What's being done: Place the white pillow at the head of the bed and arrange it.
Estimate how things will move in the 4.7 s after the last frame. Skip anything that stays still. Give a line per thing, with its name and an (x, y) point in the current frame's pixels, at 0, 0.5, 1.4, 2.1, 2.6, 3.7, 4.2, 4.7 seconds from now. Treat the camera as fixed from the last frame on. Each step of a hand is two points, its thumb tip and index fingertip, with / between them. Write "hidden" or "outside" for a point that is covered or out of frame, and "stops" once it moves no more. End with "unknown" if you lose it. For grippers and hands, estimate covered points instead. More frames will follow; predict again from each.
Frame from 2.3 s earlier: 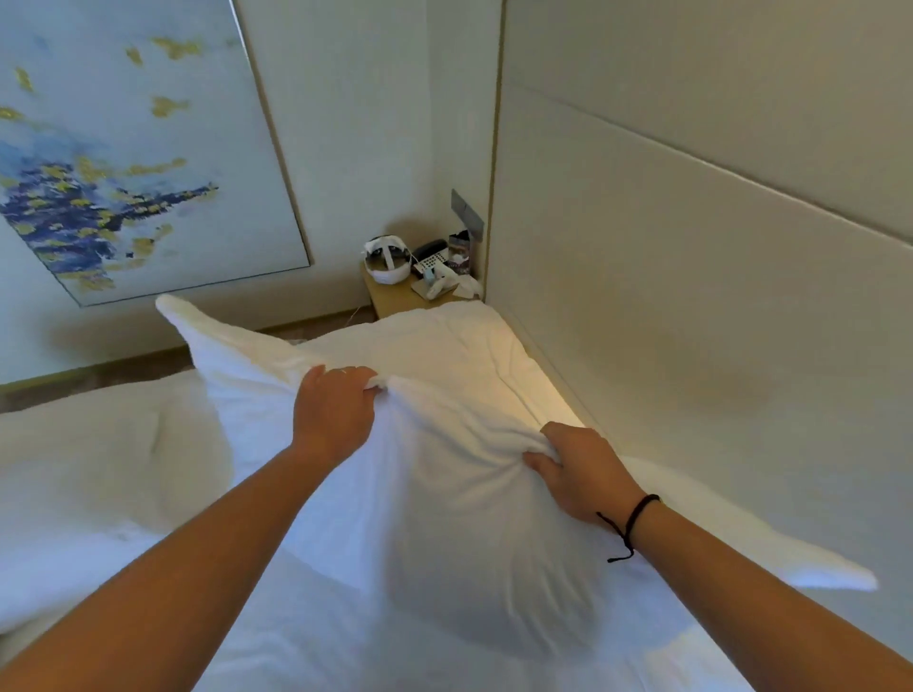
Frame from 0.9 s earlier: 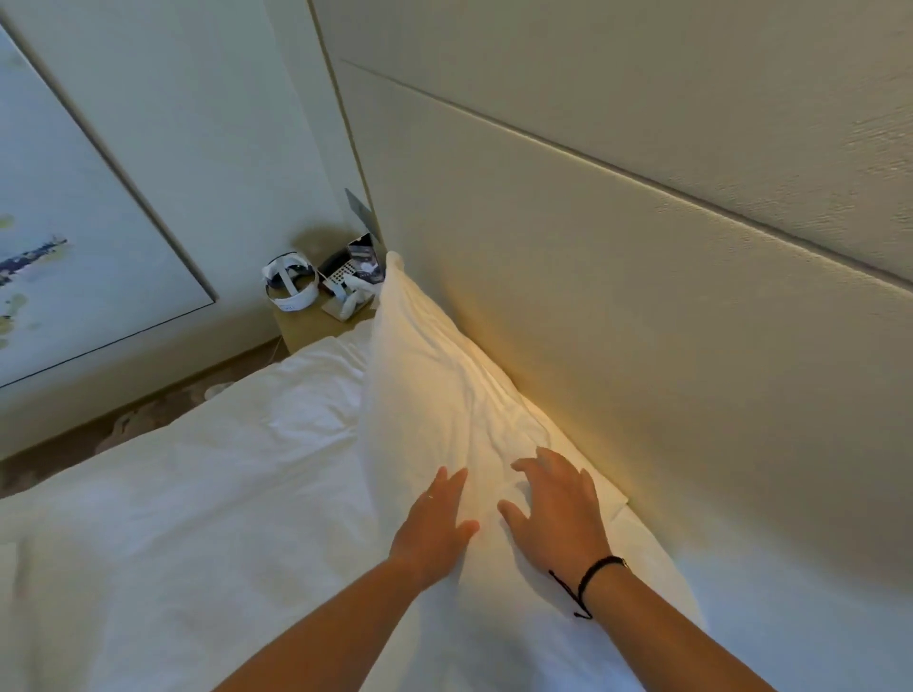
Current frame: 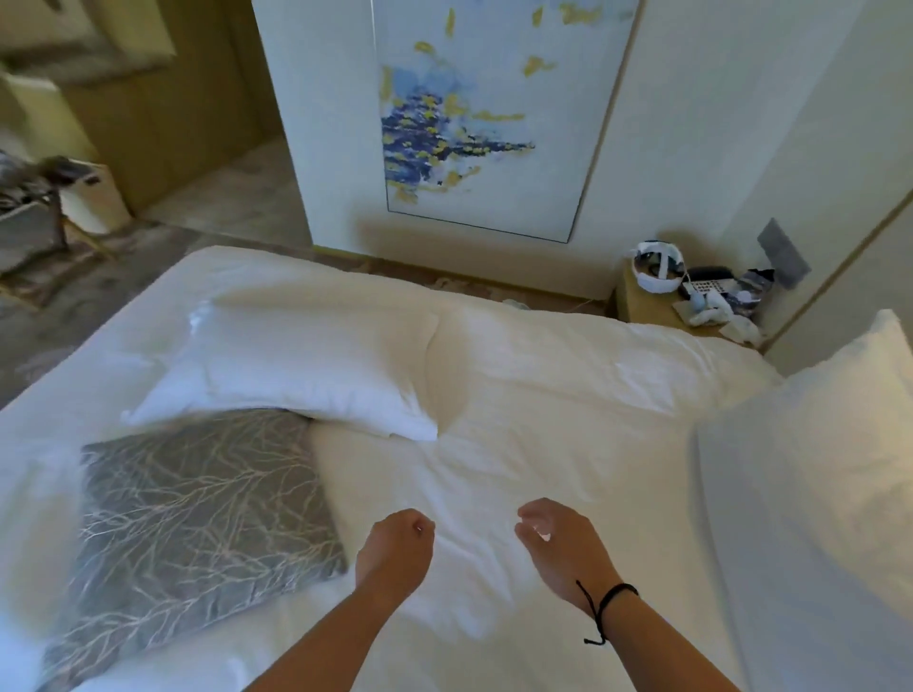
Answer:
smaller white pillow: (300, 364) (300, 364) (300, 364) (305, 367) (309, 369) (407, 505) (372, 465) (379, 447)
left hand: (426, 525)/(431, 539) (303, 571)/(309, 591) (201, 431)/(216, 420) (274, 454)/(273, 433) (287, 447)/(283, 419) (376, 469)/(397, 460) (384, 479)/(404, 444) (397, 429)/(400, 435)
right hand: (519, 522)/(516, 514) (410, 532)/(409, 525) (357, 462)/(373, 443) (385, 419)/(403, 389) (391, 412)/(389, 412) (484, 527)/(493, 519) (449, 523)/(464, 475) (481, 469)/(480, 471)

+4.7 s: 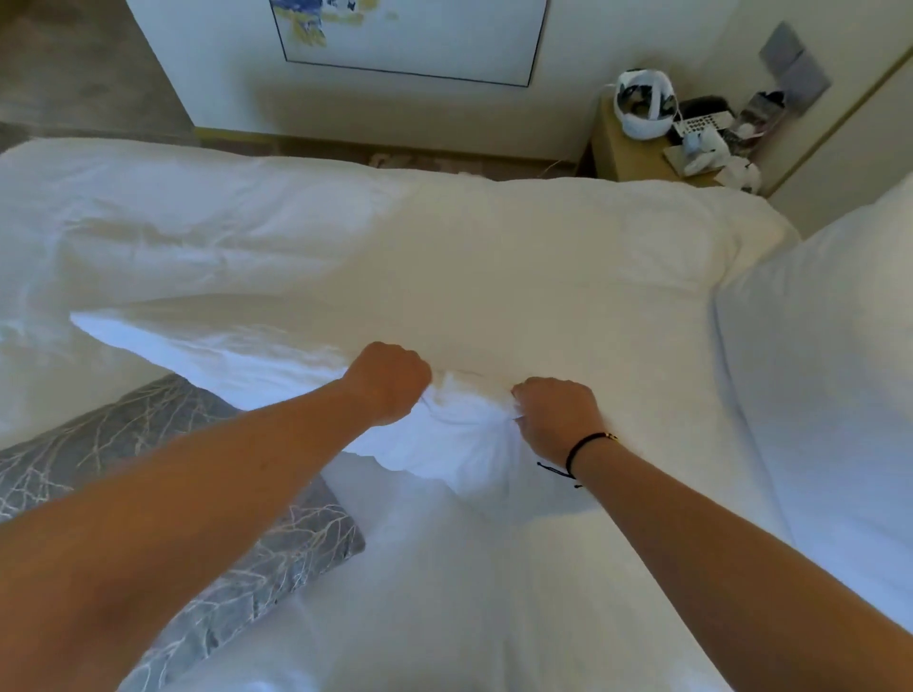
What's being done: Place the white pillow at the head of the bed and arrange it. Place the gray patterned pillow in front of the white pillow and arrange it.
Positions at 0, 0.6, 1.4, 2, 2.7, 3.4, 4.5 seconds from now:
smaller white pillow: (364, 385) (577, 403) (687, 426) (697, 437) (723, 415) stops
gray branch-patterned pillow: (171, 535) (171, 535) (171, 535) (171, 535) (171, 535) (159, 523) (456, 369)
left hand: (400, 377)/(406, 383) (684, 300)/(653, 299) (890, 387)/(823, 389) outside/(904, 408) (533, 554)/(512, 538) (226, 669)/(184, 640) (530, 550)/(419, 445)
right hand: (525, 408)/(522, 410) (692, 439)/(711, 380) outside outside (650, 553)/(648, 518) (314, 541)/(337, 530) (555, 460)/(622, 491)

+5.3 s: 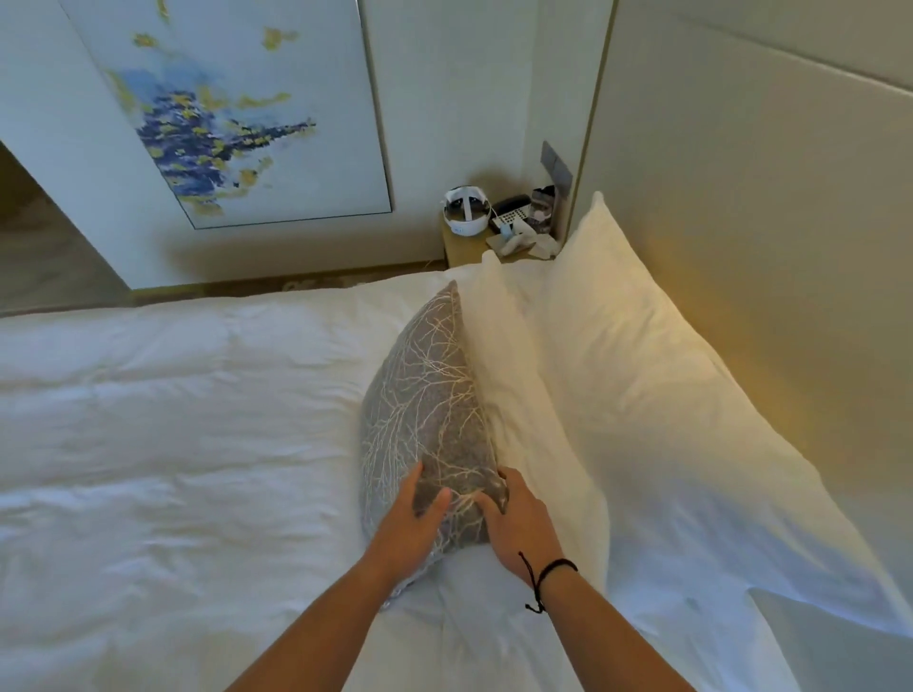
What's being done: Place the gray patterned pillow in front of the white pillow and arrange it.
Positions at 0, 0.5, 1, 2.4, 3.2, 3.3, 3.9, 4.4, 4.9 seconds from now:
large white pillow: (692, 421) (692, 421) (692, 421) (645, 389) (653, 392) (651, 398) (688, 418) (668, 419) (637, 386)
smaller white pillow: (535, 421) (509, 419) (515, 408) stops
left hand: (450, 490)/(427, 458) (511, 472)/(498, 428) (590, 503)/(587, 484) (667, 309)/(655, 305) (666, 289)/(669, 287) (676, 323)/(688, 319) (781, 363)/(766, 366) (741, 355)/(735, 351) (723, 321)/(717, 314)
right hand: (476, 490)/(487, 468) (548, 563)/(567, 507) (600, 614)/(619, 632) (695, 403)/(726, 426) (739, 385)/(766, 405) (742, 391)/(766, 422) (890, 482)/outside (887, 534)/(909, 560) (729, 340)/(720, 319)

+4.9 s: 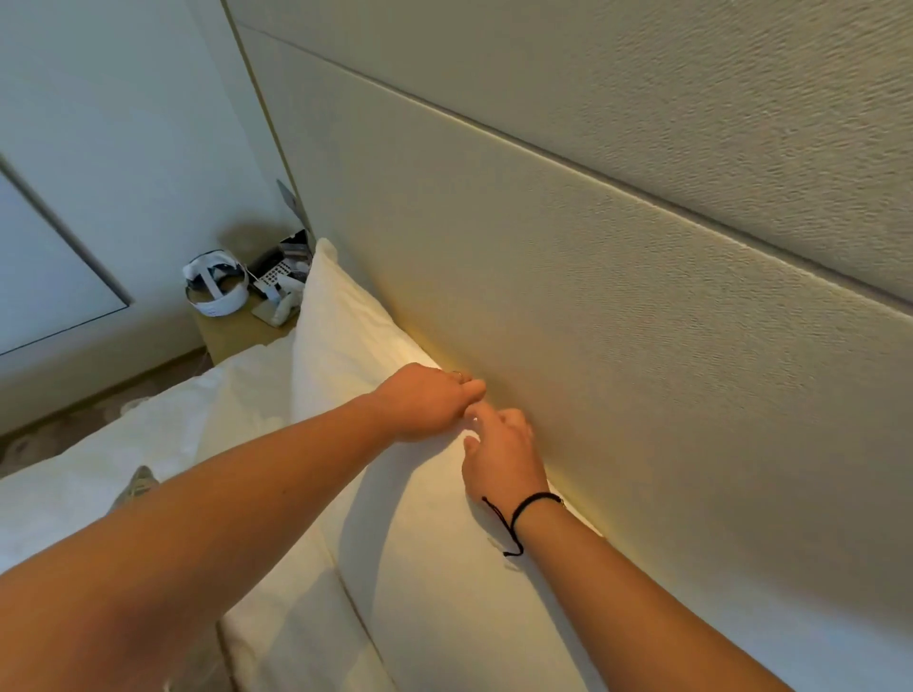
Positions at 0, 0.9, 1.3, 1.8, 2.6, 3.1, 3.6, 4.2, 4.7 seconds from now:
large white pillow: (421, 499) (406, 471) (415, 485) (489, 488) stops
smaller white pillow: (278, 585) (278, 585) (278, 585) (301, 597) (264, 624) (278, 661) (292, 679) (303, 648) (283, 623)
left hand: (468, 407)/(461, 399) (395, 293)/(393, 298) (406, 324)/(387, 304) (275, 536)/(299, 516) (231, 542)/(249, 532) (251, 620)/(270, 605) (308, 569)/(291, 569) (293, 562)/(294, 565) (246, 492)/(255, 490)
right hand: (476, 441)/(458, 415) (493, 415)/(481, 421) (496, 448)/(476, 445) (344, 587)/(350, 580) (304, 687)/outside outside outside outside (283, 603)/(286, 588)

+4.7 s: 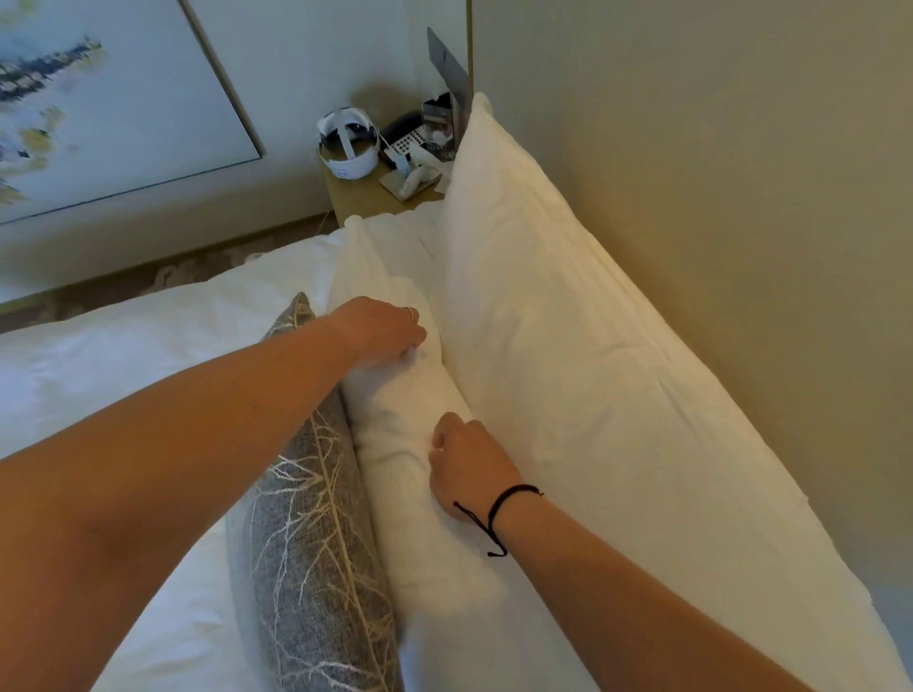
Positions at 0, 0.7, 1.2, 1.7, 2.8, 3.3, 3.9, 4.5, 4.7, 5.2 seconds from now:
smaller white pillow: (421, 471) (413, 406) (407, 422) (420, 437) (453, 496) (390, 423) stops
gray branch-patterned pillow: (307, 528) (307, 528) (307, 528) (307, 528) (307, 528) (328, 515) (393, 496) (459, 454) (451, 463) (383, 464)
left hand: (404, 340)/(408, 341) (423, 247)/(431, 244) (418, 278)/(414, 229) (404, 294)/(381, 258) (406, 339)/(400, 358) (225, 473)/(217, 452) (245, 548)/(230, 536) (347, 478)/(341, 472) (327, 503)/(314, 498) (482, 556)/(389, 478)
right hand: (439, 452)/(439, 439) (469, 370)/(448, 362) (453, 395)/(443, 396) (408, 534)/(470, 492) outside (277, 627)/(288, 533) (257, 618)/(242, 516) (339, 567)/(328, 472) (328, 564)/(316, 478) (527, 665)/(557, 585)

